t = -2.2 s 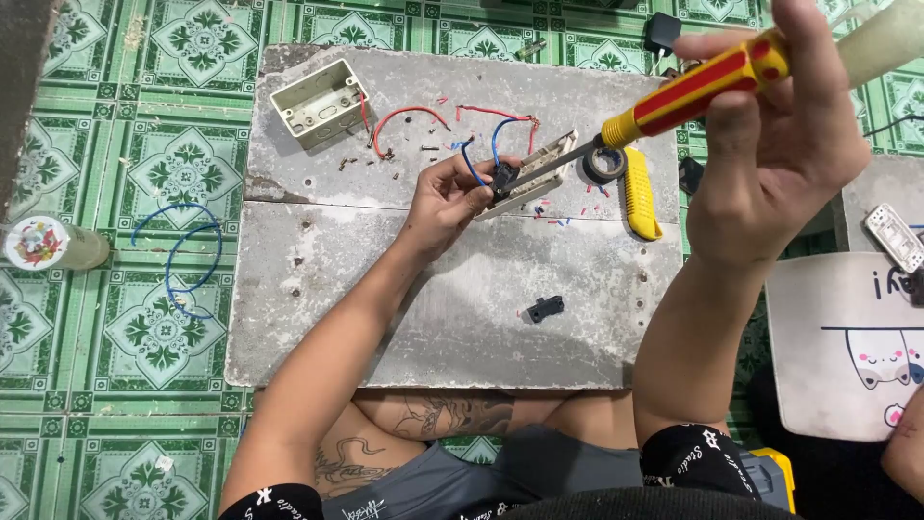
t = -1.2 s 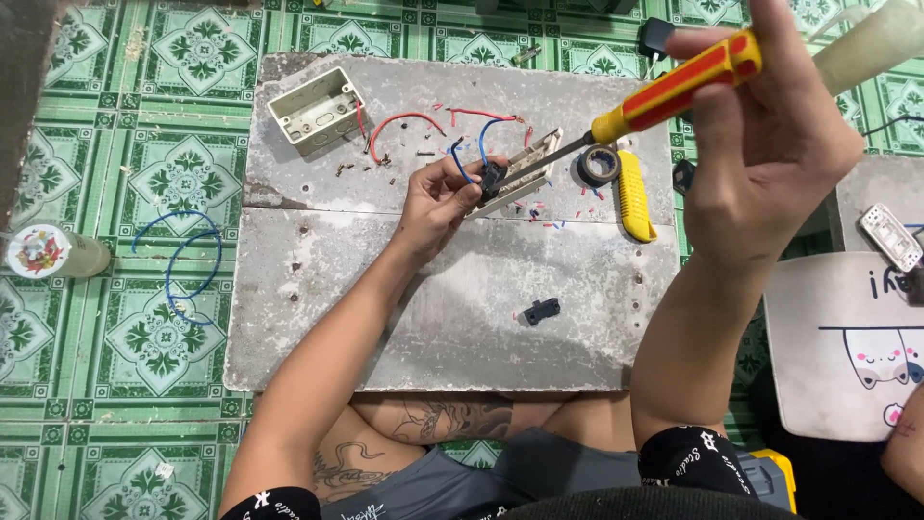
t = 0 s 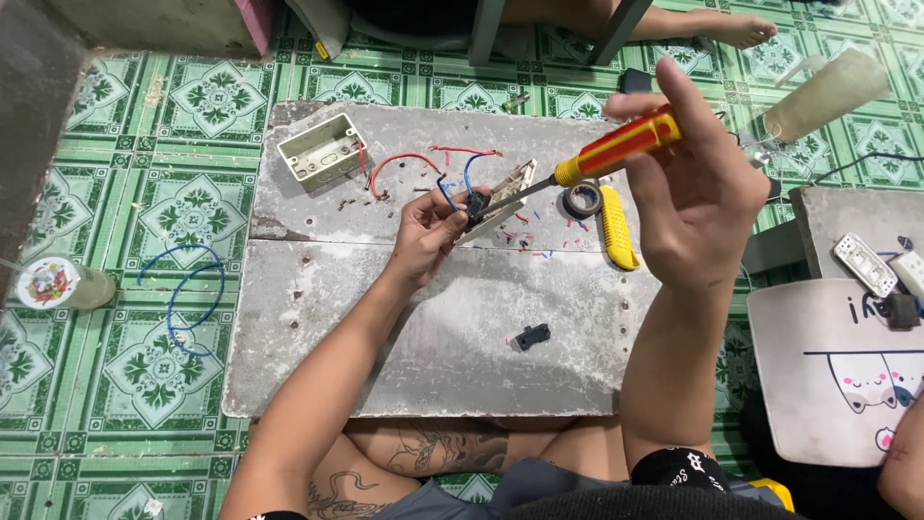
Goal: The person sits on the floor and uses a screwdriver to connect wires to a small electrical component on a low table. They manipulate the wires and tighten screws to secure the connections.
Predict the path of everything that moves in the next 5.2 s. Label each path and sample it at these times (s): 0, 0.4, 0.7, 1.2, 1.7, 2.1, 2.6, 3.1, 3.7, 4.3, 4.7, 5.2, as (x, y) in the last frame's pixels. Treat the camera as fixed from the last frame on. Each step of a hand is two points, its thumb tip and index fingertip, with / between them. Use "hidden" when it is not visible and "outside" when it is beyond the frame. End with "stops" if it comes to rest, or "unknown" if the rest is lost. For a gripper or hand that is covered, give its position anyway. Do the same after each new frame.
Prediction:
right hand: (627, 157)/(667, 69) (606, 162)/(654, 86) (620, 152)/(662, 81) (651, 148)/(678, 66) (628, 149)/(664, 77) (641, 159)/(669, 79) (625, 155)/(652, 84) (608, 183)/(647, 105) (633, 150)/(661, 75) (614, 166)/(642, 94) (638, 163)/(648, 93) (613, 168)/(639, 95)

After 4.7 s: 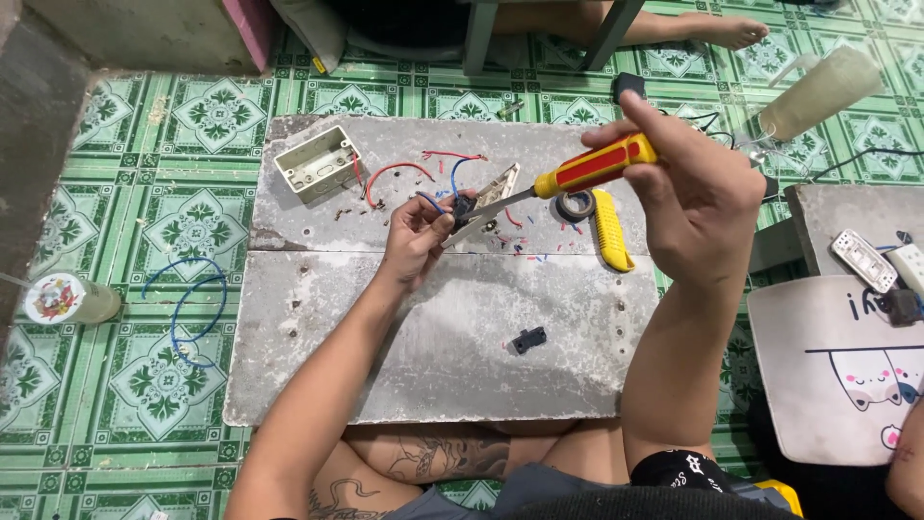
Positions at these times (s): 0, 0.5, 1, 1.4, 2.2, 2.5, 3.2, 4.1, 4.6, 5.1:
red and yellow screwdriver: (560, 179) (555, 177) (559, 175) (579, 187) (596, 321) (589, 341) (589, 351) stops
white switch plate with black module and wires: (484, 204) (482, 202) (484, 202) (490, 209) (508, 274) (506, 286) (512, 295) (518, 292) stops
left hand: (452, 224)/(443, 218) (451, 220)/(442, 216) (452, 221)/(445, 213) (461, 230)/(451, 222) (474, 283)/(464, 274) (476, 286)/(477, 270) (484, 296)/(488, 281) (490, 295)/(496, 280) stops
right hand: (620, 169)/(627, 100) (598, 173)/(618, 102) (579, 174)/(618, 97) (609, 180)/(642, 122) (620, 353)/(624, 313) (606, 368)/(600, 339) (598, 374)/(590, 346) (603, 368)/(591, 339) (604, 373)/(596, 333) (601, 367)/(590, 338)

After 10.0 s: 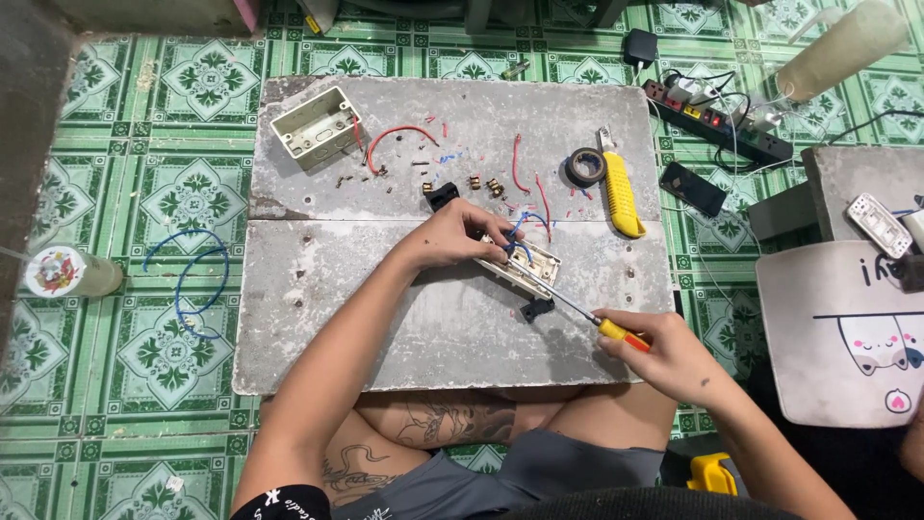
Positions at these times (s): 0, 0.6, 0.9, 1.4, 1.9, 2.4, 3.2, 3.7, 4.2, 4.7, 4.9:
red and yellow screwdriver: (595, 321) (593, 316) (589, 323) (585, 325) (586, 327) (578, 315) (585, 321) (583, 321) (584, 323) (598, 325) (621, 303)
white switch plate with black module and wires: (520, 264) (520, 259) (519, 260) (519, 262) (519, 265) (520, 261) (516, 263) (517, 259) (517, 263) (509, 246) (509, 242)
left hand: (501, 261)/(509, 245) (502, 253)/(507, 238) (503, 257)/(507, 240) (504, 259)/(509, 243) (503, 263)/(510, 246) (502, 261)/(508, 244) (499, 261)/(505, 245) (500, 262)/(508, 247) (499, 263)/(507, 247) (495, 239)/(500, 231) (493, 239)/(496, 231)
right hand: (612, 344)/(599, 316) (599, 333)/(589, 307) (603, 339)/(583, 317) (592, 345)/(581, 316) (593, 342)/(580, 322) (595, 336)/(574, 304) (598, 328)/(572, 310) (593, 340)/(574, 315) (589, 336)/(570, 317) (603, 344)/(596, 318) (625, 328)/(621, 297)

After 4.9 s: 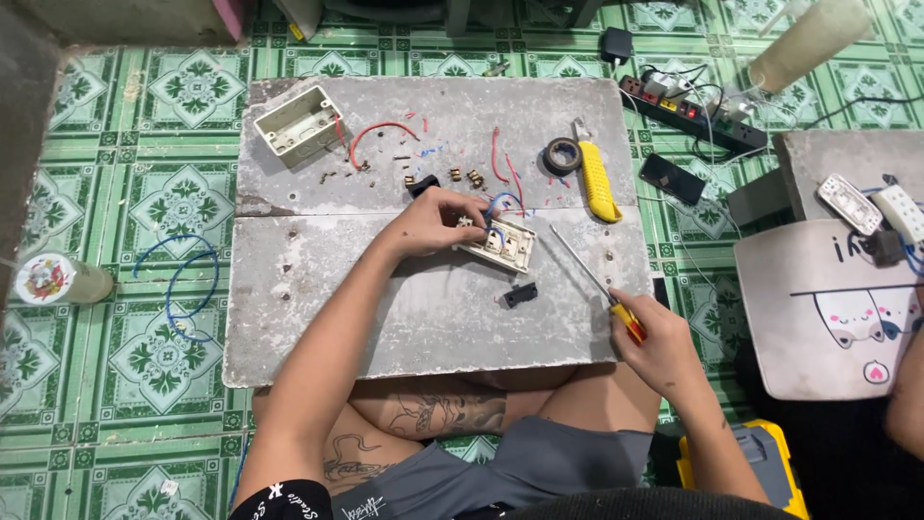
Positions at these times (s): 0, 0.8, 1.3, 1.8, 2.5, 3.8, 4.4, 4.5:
red and yellow screwdriver: (608, 296) (596, 272) (598, 270) (596, 272) (596, 273) (597, 270) (596, 266) (597, 262)
white switch plate with black module and wires: (498, 241) (494, 226) stops
low gray table: (437, 215) (437, 215) (437, 215) (460, 221) (461, 232) (455, 245) stops
left hand: (480, 238)/(484, 230) (471, 241)/(471, 219) (451, 252)/(454, 212) (286, 306)/(286, 301) (292, 305)/(271, 287) (277, 298)/(251, 276) stops
right hand: (612, 320)/(608, 290) (600, 295)/(609, 273) (598, 293)/(609, 272) (603, 293)/(609, 278) (603, 292)/(610, 281) (603, 298)/(611, 274) stops

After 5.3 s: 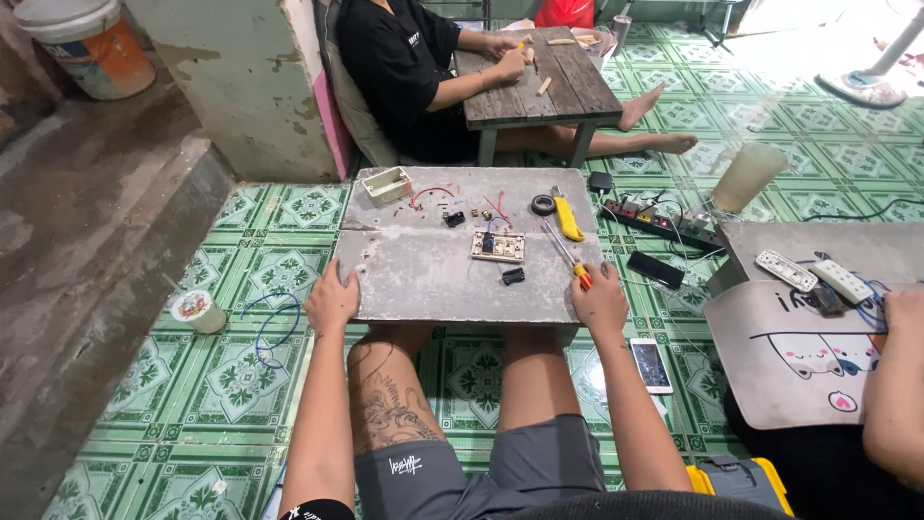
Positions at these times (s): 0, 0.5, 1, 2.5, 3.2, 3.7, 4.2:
red and yellow screwdriver: (572, 261) (572, 258) (571, 257) (571, 271) (583, 299) (590, 333) (593, 332)
low gray table: (468, 240) (466, 235) (466, 232) (465, 234) (468, 253) (467, 271) (471, 273)
left hand: (352, 272)/(337, 261) (350, 271)/(336, 261) (348, 267)/(333, 258) (340, 271)/(329, 262) (339, 299)/(327, 289) (333, 319)/(319, 306) (338, 324)/(321, 305)
right hand: (577, 280)/(585, 266) (578, 276)/(586, 263) (576, 275)/(585, 261) (575, 283)/(592, 271) (586, 317)/(607, 298) (596, 352)/(620, 328) (600, 353)/(623, 326)

